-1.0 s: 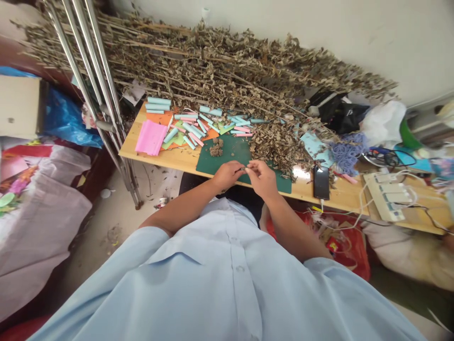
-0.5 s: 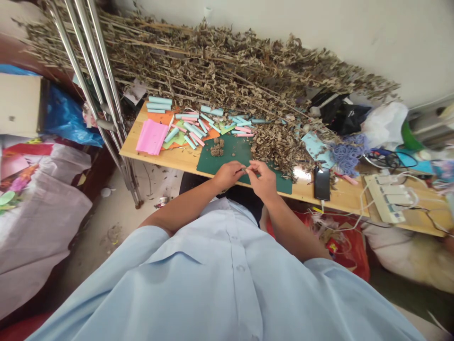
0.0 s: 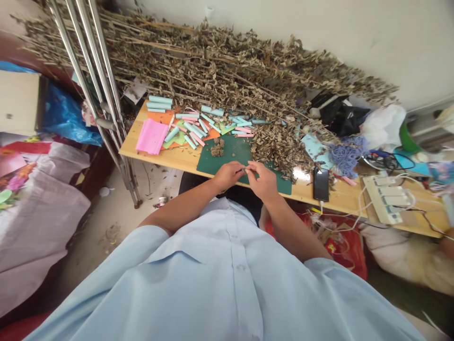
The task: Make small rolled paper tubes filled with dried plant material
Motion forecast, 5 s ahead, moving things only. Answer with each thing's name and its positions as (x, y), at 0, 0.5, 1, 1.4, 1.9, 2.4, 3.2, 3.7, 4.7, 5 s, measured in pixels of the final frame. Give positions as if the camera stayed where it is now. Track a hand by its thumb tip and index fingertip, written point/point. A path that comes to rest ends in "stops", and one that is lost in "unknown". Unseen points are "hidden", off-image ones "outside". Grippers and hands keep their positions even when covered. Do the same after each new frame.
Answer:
left hand: (246, 172)/(248, 173) (245, 172)/(245, 175) (247, 173)/(246, 174) (245, 171)/(245, 174) (246, 173)/(247, 173) (244, 171)/(240, 175) (244, 171)/(245, 172) (242, 170)/(240, 174) (244, 171)/(245, 166) (242, 169)/(243, 164)

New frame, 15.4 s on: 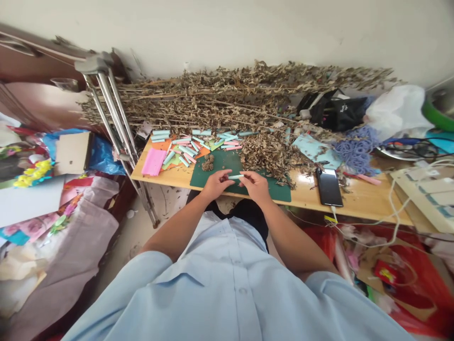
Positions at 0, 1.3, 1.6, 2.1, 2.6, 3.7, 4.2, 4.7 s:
light blue rolled paper tube: (235, 177) (236, 188) (236, 190) (234, 189) (224, 190) (155, 143) stops
left hand: (234, 182)/(233, 171) (237, 181)/(238, 180) (240, 187)/(240, 189) (237, 188)/(239, 191) (227, 189)/(232, 193) (155, 147)/(157, 144) (153, 150)/(151, 149) (154, 146)/(154, 146)
right hand: (240, 177)/(239, 174) (233, 199)/(237, 173) (233, 199)/(239, 173) (231, 200)/(239, 173) (224, 199)/(233, 175) (234, 181)/(238, 168) stops

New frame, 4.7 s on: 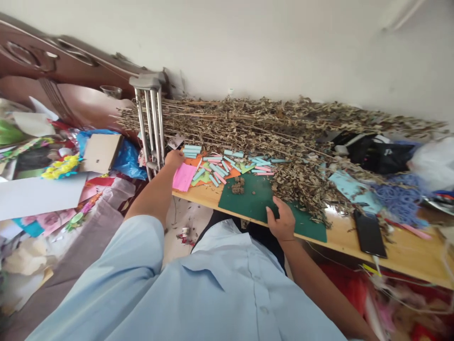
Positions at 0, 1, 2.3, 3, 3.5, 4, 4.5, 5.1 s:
small clump of dried leaves: hidden (239, 188) (240, 190) (249, 201) stops
left hand: (185, 158)/(184, 157) (242, 200)/(241, 202) (239, 199)/(241, 197) (248, 204)/(249, 197) (252, 201)/(250, 200) stops
right hand: (270, 209)/(274, 198) (271, 209)/(268, 206) (246, 193)/(242, 188) (250, 204)/(250, 199) (253, 205)/(251, 201) (254, 203)/(252, 203) (255, 204)/(252, 204) (255, 200)/(256, 201)

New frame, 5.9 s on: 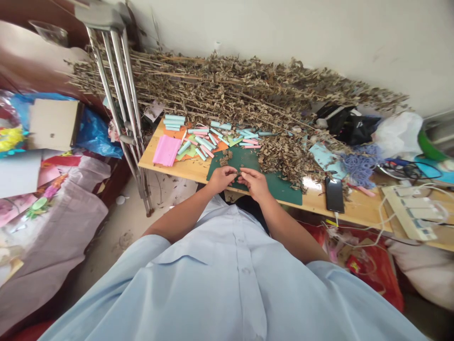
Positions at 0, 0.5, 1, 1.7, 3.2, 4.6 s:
left hand: (237, 175)/(237, 173) (237, 176)/(237, 173) (236, 175)/(237, 173) (236, 174)/(236, 172) (264, 175)/(263, 170) (234, 175)/(233, 171)
right hand: (241, 173)/(241, 170) (240, 173)/(241, 170) (249, 169)/(250, 175) (249, 174)/(247, 184) (240, 167)/(240, 176) (253, 159)/(254, 169)

